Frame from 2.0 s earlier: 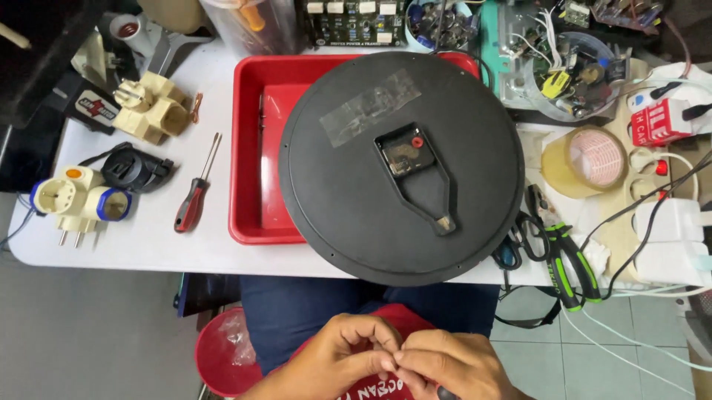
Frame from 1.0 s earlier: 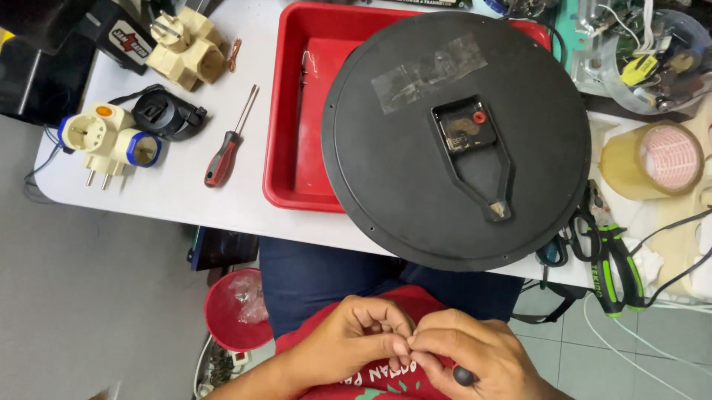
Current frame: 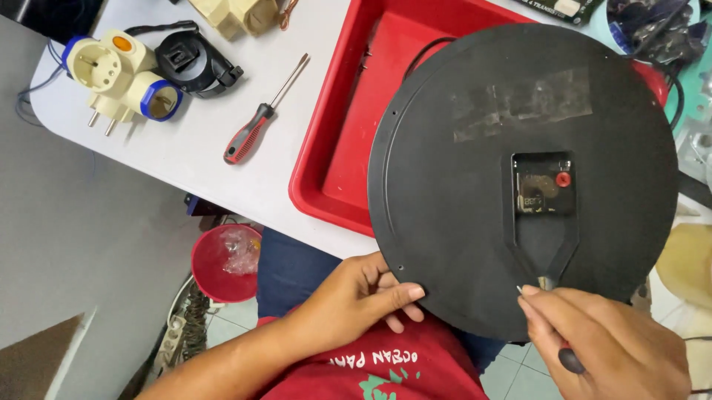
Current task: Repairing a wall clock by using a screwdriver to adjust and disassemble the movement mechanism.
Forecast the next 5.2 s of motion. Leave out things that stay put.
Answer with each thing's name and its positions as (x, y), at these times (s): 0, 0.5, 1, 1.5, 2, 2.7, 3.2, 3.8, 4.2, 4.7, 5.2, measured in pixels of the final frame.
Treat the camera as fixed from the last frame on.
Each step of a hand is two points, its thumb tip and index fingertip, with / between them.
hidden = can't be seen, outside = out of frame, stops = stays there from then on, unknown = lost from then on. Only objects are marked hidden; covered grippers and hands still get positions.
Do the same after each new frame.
round black wall clock: (523, 181) (522, 180) (517, 182) (518, 189) (518, 192) (524, 201) (524, 204) (516, 204) stops
red and black ribbed screwdriver: (571, 359) (541, 340) (549, 254) (539, 257) (537, 275) (522, 273) (686, 343) (493, 329) (486, 313) (483, 322) (489, 319)
small silver screw: (520, 289) (496, 277) hidden hidden hidden hidden (402, 266) stops
left hand: (418, 292)/(424, 284) (421, 295)/(420, 293) (422, 294)/(419, 290) (420, 297)/(415, 293) (421, 294)/(419, 294) (416, 299)/(390, 298) (422, 294)/(431, 282) (422, 288)/(430, 271) stops
right hand: (534, 297)/(527, 296) (513, 283)/(503, 279) (419, 277)/(414, 267) (417, 285)/(406, 276) (422, 282)/(420, 291) (416, 281)/(416, 297) (519, 313)/(497, 259) (535, 366)/(527, 309) (507, 337)/(500, 309) (512, 349)/(497, 314) (514, 346)/(497, 318)

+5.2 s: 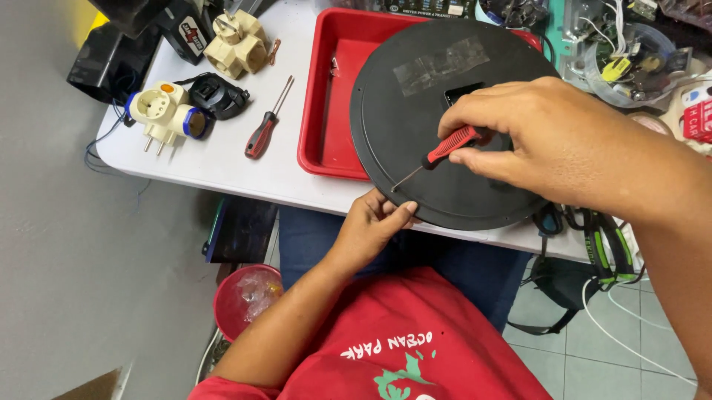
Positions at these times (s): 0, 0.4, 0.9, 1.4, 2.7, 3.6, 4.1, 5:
red and black ribbed screwdriver: (442, 150) (438, 151) (399, 176) (405, 164) (411, 180) (417, 166) (413, 157) (410, 158)
right hand: (461, 158)/(447, 150) (457, 158)/(446, 149) (394, 161)/(420, 156) (388, 136)/(439, 133) (400, 140)/(424, 123) (402, 129)/(447, 130) (402, 144)/(444, 118) (403, 147)/(421, 133)

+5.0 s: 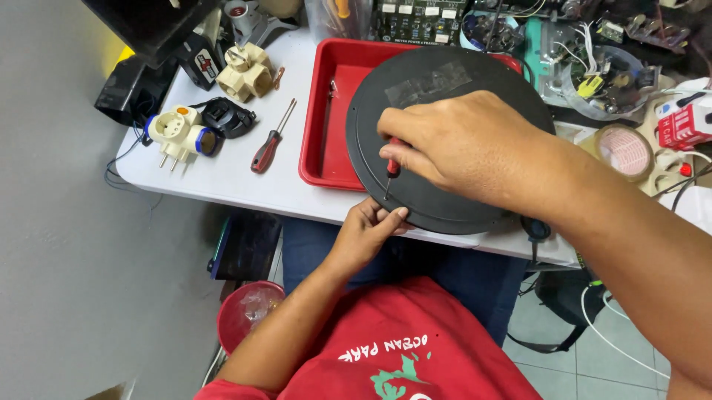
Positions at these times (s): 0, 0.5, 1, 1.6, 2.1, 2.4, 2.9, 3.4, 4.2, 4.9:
red and black ribbed screwdriver: (394, 163) (400, 155) (400, 153) (403, 152) (403, 147) (534, 112) (589, 273) (518, 306) (500, 320) (493, 320)
left hand: (404, 211)/(408, 202) (404, 211)/(409, 203) (404, 211)/(407, 203) (405, 211)/(410, 200) (404, 210)/(408, 200) (401, 211)/(406, 202) (400, 252)/(400, 252) (394, 256)/(390, 261) (331, 92)/(330, 97) (336, 84)/(325, 89)
right hand: (387, 153)/(402, 140) (398, 167)/(410, 151) (391, 164)/(414, 156) (413, 164)/(405, 161) (404, 163)/(408, 149) (573, 89)/(548, 68) (617, 268)/(591, 265) (506, 283)/(499, 304) (484, 292)/(481, 314) (475, 292)/(471, 310)

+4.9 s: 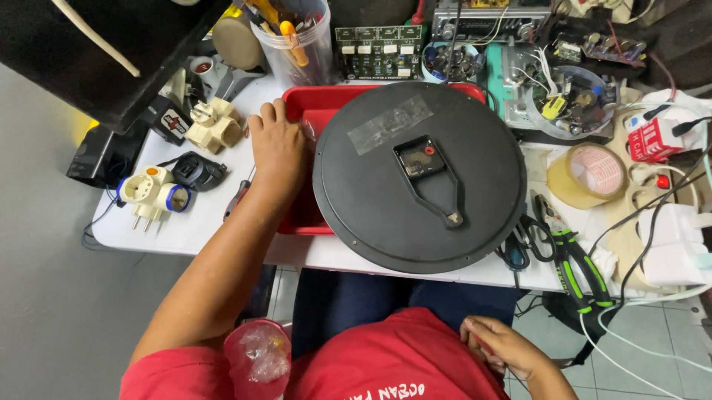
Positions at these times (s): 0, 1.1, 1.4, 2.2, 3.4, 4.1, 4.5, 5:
left hand: (303, 127)/(295, 132) (277, 197)/(289, 206) (297, 220)/(305, 232) (418, 353)/(408, 347) (437, 351)/(443, 347) (439, 330)/(445, 329) (440, 314)/(435, 308) (430, 311)/(432, 307)
right hand: (466, 320)/(465, 339) (466, 317)/(462, 336) (465, 318)/(461, 339) (465, 319)/(462, 338) (465, 316)/(463, 337) (466, 316)/(465, 335) (467, 341)/(448, 322) (454, 310)/(446, 309)

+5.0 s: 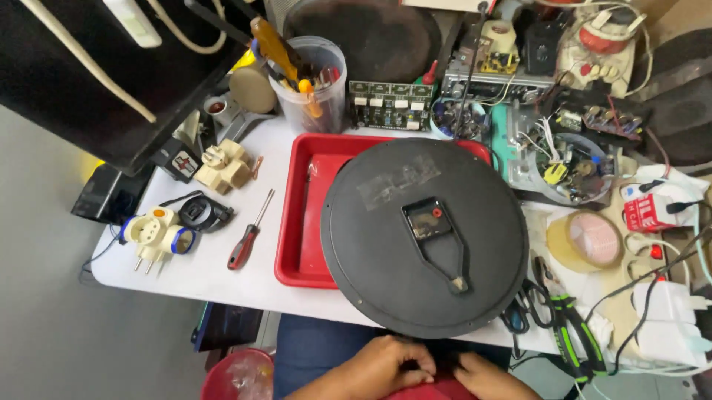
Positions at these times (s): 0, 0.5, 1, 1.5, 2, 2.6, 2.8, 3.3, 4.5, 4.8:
round black wall clock: (424, 237) (424, 237) (424, 237) (424, 237) (424, 237) (422, 240) (419, 242) (404, 228) (382, 224) (381, 226)
red and black ribbed screwdriver: outside outside outside (513, 319) (506, 348) (500, 373) (496, 371) (536, 327) (499, 222) (493, 221)
left hand: (429, 379)/(432, 375) outside (375, 353)/(378, 349) (299, 240)/(301, 236) (339, 150)/(331, 158) (365, 150)/(355, 160) (359, 153)/(351, 165) (302, 192)/(305, 205) (281, 237)/(278, 248) (278, 236)/(276, 244)
right hand: (450, 366)/(442, 362) outside outside/(425, 399) (515, 314)/(486, 319) (495, 362)/(506, 399) (494, 330)/(475, 343) (486, 326)/(483, 350) (497, 267)/(506, 258) (473, 224)/(483, 209) (468, 217)/(479, 203)

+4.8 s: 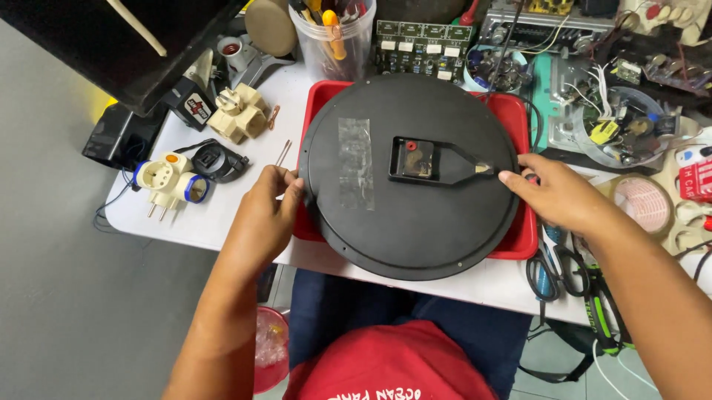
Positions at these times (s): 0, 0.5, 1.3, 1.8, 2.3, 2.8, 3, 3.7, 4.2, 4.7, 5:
red and black ribbed screwdriver: (531, 178) (549, 172) (569, 310) (591, 313) (608, 332) (582, 294) (610, 266) (496, 224) (488, 226) (474, 223) (473, 212)
small silver screw: hidden hidden hidden (322, 260) (321, 246) (325, 247) (343, 230) (380, 209) (377, 214) (375, 220) (378, 227)
left hand: (298, 183)/(296, 192) (264, 203)/(263, 202) (328, 278)/(326, 271) (319, 266)/(318, 261) (316, 253)/(310, 246) (327, 252)/(320, 241) (341, 238)/(336, 230) (377, 214)/(362, 183) (375, 220)/(362, 190) (370, 222)/(368, 206) (371, 227)/(374, 205)
right hand: (504, 172)/(515, 160) (516, 171)/(531, 146) (548, 311)/(523, 276) (562, 311)/(545, 292) (577, 323)/(549, 300) (561, 300)/(535, 258) (611, 268)/(596, 225) (528, 235)/(528, 202) (519, 237)/(517, 206) (494, 226)/(496, 206) (494, 216)/(488, 197)

